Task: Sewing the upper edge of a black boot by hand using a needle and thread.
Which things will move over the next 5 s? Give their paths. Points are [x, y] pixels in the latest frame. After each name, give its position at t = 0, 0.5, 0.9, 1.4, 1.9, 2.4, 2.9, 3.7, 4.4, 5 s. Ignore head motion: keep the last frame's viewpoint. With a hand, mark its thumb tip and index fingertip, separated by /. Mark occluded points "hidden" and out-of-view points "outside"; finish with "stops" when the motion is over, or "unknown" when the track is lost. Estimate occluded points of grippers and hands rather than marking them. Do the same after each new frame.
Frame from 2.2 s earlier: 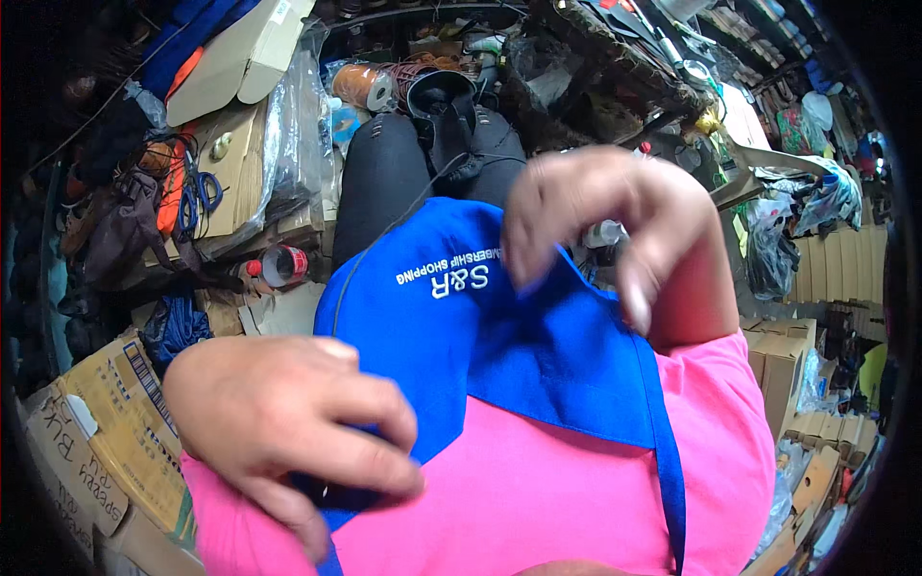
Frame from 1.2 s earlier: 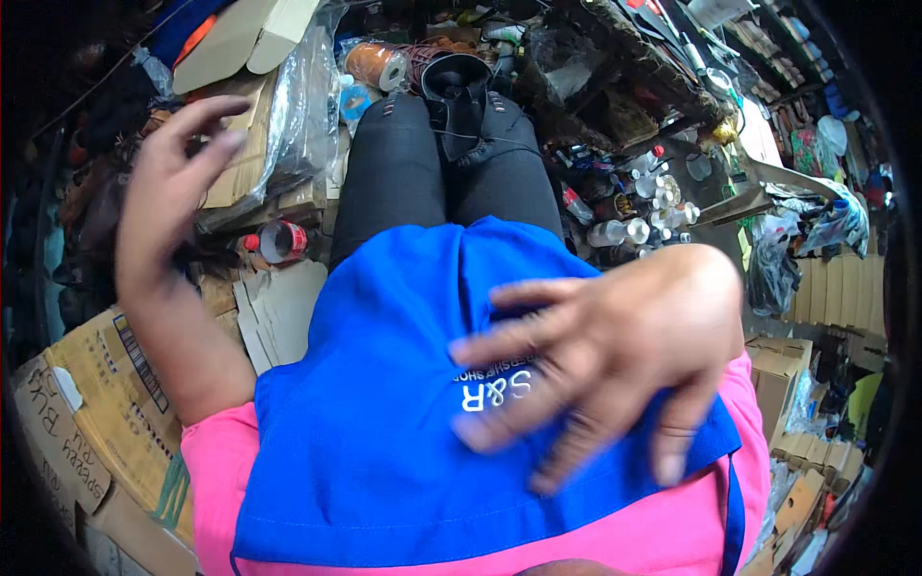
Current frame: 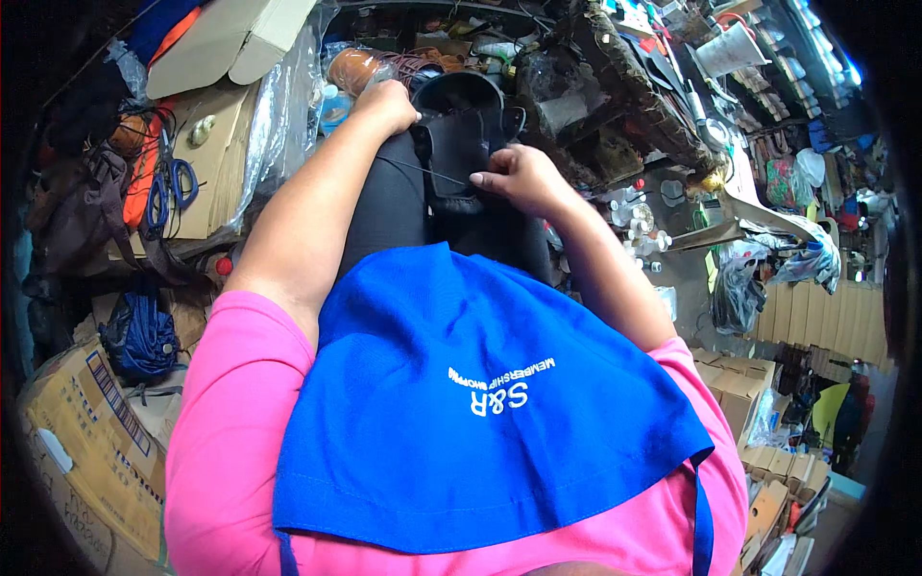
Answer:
black sewing thread: [429, 171] [435, 176] [454, 183] [449, 186] [515, 196] [499, 196] [497, 193] [485, 190] [433, 170] [468, 190]
sewing needle: hidden hidden hidden hidden hidden [498, 184] hidden hidden hidden [476, 182]
left hand: [421, 119]/[402, 109] [407, 105]/[419, 98] [387, 97]/[416, 88] [405, 190]/[407, 179] [491, 176]/[490, 159] [482, 170]/[497, 166] [482, 169]/[498, 167] [470, 179]/[494, 164] [366, 192]/[386, 182] [439, 189]/[446, 183]
right hand: [474, 186]/[491, 184] [485, 185]/[506, 183] [497, 188]/[523, 183] [500, 195]/[514, 192] [545, 216]/[561, 222] [528, 201]/[514, 183] [524, 194]/[513, 180] [502, 198]/[496, 186] [517, 208]/[495, 187] [519, 215]/[492, 192]

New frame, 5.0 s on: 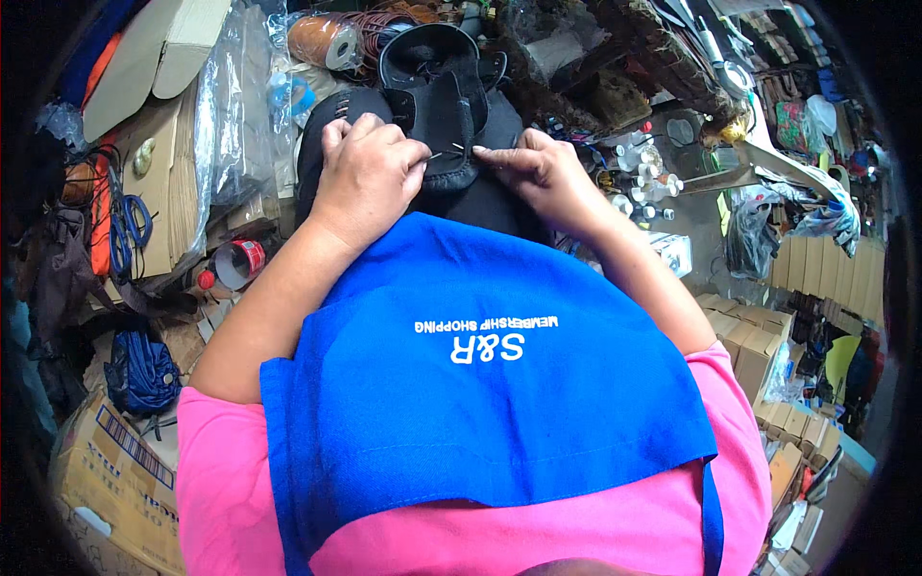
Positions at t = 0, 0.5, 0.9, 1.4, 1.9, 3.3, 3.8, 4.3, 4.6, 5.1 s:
black sewing thread: [449, 156] [485, 160] [483, 161] [482, 159] [449, 137] [475, 156] [460, 151] [465, 155] [479, 146] [498, 154]
sewing needle: [435, 156] [454, 150] [452, 149] [450, 148] [448, 147] hidden [450, 148] [474, 145] [488, 143] hidden
left hand: [414, 163]/[421, 155] [421, 155]/[442, 147] [419, 155]/[443, 148] [426, 153]/[444, 146] [420, 155]/[433, 143] [429, 150]/[442, 143] [428, 158]/[434, 144] [446, 156]/[446, 147] [425, 152]/[426, 144] [445, 148]/[445, 139]
right hand: [513, 179]/[478, 156] [512, 151]/[481, 145] [507, 153]/[479, 147] [509, 155]/[481, 148] [518, 158]/[483, 143] [496, 159]/[476, 145] [494, 163]/[480, 141] [475, 156]/[478, 148] [500, 154]/[507, 146] [527, 157]/[527, 143]

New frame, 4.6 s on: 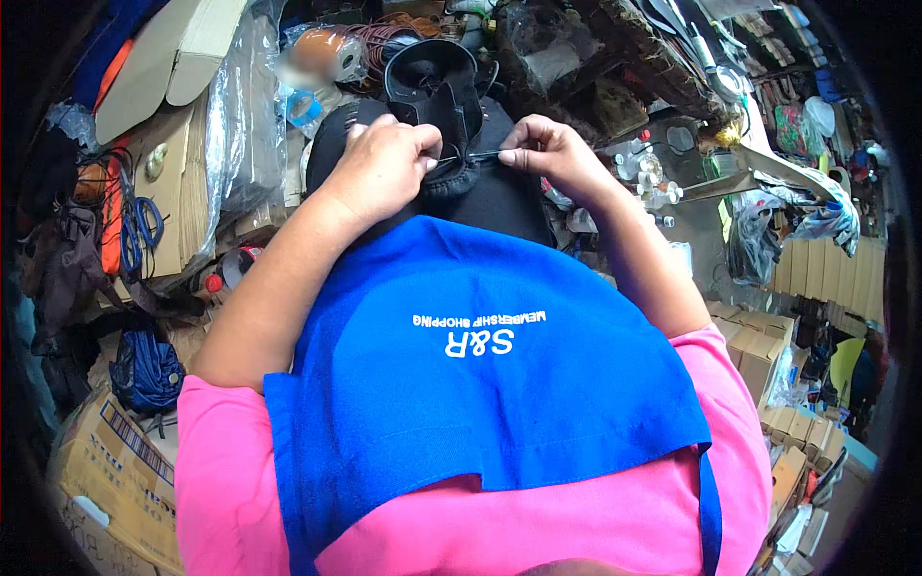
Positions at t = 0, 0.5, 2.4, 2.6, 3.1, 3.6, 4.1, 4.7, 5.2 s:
black sewing thread: [478, 156] [497, 163] [394, 156] [377, 167] [487, 154] [487, 163] hidden hidden [494, 158]
sewing needle: hidden hidden hidden [560, 167] [481, 147] [473, 157] hidden hidden hidden
left hand: [427, 162]/[427, 154] [445, 157]/[446, 148] [153, 167]/[165, 154] [256, 138]/[255, 114] [453, 150]/[456, 134] [454, 156]/[466, 145] [444, 161]/[471, 152] [445, 148]/[456, 111] [321, 81]/[326, 118]
right hand: [499, 163]/[506, 156] [525, 166]/[525, 153] [604, 180]/[609, 171] [586, 177]/[576, 165] [502, 147]/[491, 135] [499, 163]/[488, 151] [504, 166]/[486, 161] [473, 163]/[471, 151] [540, 153]/[541, 154]

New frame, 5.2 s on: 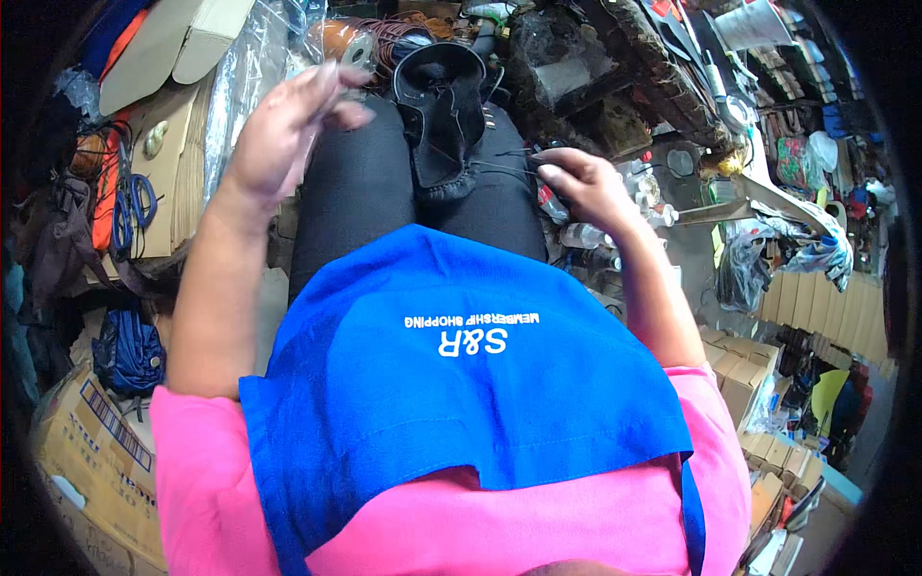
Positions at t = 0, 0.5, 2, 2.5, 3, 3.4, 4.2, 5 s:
black sewing thread: [498, 167] [438, 145] [492, 169] [483, 163] [485, 169] [431, 150] [474, 165] [480, 166]
left hand: [335, 71]/[337, 109] [307, 51]/[318, 77] [467, 145]/[481, 137] [472, 147]/[484, 141] [460, 154]/[480, 139] [380, 120]/[422, 97] [430, 166]/[448, 156] [428, 166]/[449, 157]
right hand: [544, 167]/[544, 168] [583, 181]/[562, 182] [530, 177]/[508, 157] [519, 160]/[503, 155] [504, 170]/[494, 159] [510, 183]/[491, 164] [526, 177]/[490, 161] [516, 166]/[490, 158]

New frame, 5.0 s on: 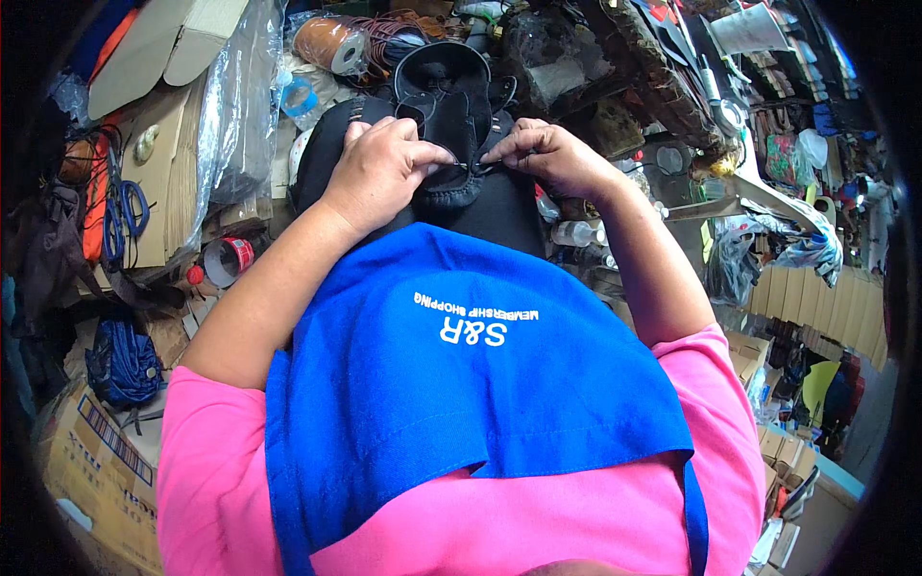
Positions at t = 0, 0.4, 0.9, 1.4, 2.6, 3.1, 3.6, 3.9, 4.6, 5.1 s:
black sewing thread: [475, 170] [475, 170] [473, 171] [453, 155] [469, 168] [472, 169] [479, 164] [483, 161] [496, 168] [455, 166]
sewing needle: hidden hidden hidden [454, 165] [452, 167] [477, 164] [490, 160] [500, 156] hidden hidden
left hand: [424, 170]/[444, 161] [442, 162]/[453, 159] [441, 170]/[444, 164] [424, 168]/[436, 161] [432, 170]/[438, 152] [442, 176]/[441, 160] [442, 168]/[442, 158] [425, 171]/[424, 164] [443, 164]/[442, 158] [438, 165]/[441, 161]
right hand: [511, 169]/[486, 161] [506, 171]/[482, 161] [505, 182]/[481, 166] [514, 176]/[486, 162] [495, 178]/[482, 157] [486, 174]/[476, 156] [475, 169]/[480, 161] [503, 173]/[508, 164] [535, 177]/[544, 170] [496, 168]/[487, 160]

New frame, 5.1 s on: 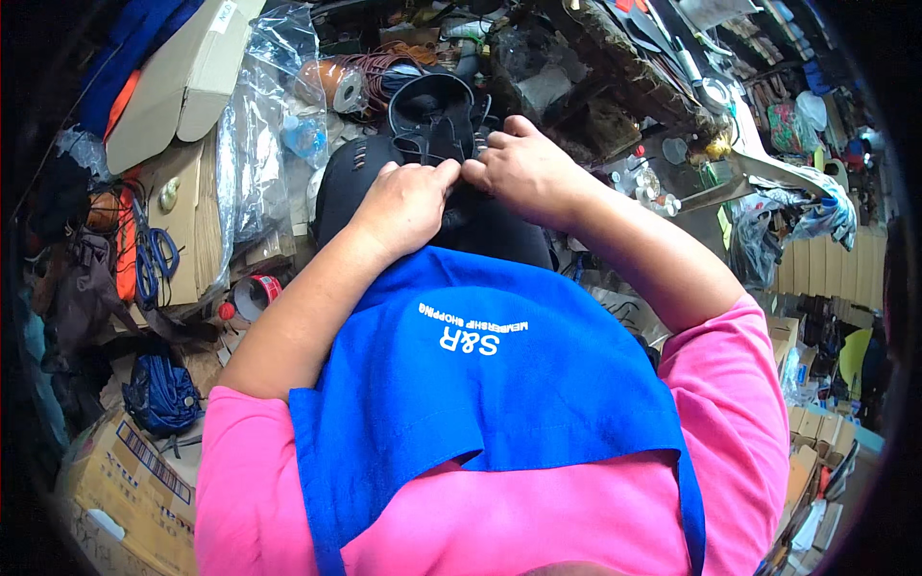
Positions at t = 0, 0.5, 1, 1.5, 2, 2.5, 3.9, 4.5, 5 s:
black sewing thread: [456, 187] [418, 192] [430, 182] [488, 182] [486, 184] hidden [438, 177] [419, 171] [430, 180]
sewing needle: hidden hidden hidden [481, 166] [472, 182] hidden hidden hidden hidden
left hand: [440, 189]/[443, 184] [320, 226]/[325, 218] [209, 208]/[212, 212] [452, 175]/[460, 143] [454, 183]/[464, 169] [446, 191]/[466, 178] [322, 104]/[313, 142] [404, 120]/[377, 121] [412, 129]/[388, 120]
right hand: [494, 184]/[485, 178] [572, 169]/[578, 170] [663, 123]/[652, 128] [507, 165]/[497, 158] [495, 182]/[488, 176] [502, 187]/[487, 187] [547, 216]/[568, 222] [464, 167]/[466, 118] [466, 188]/[492, 189]

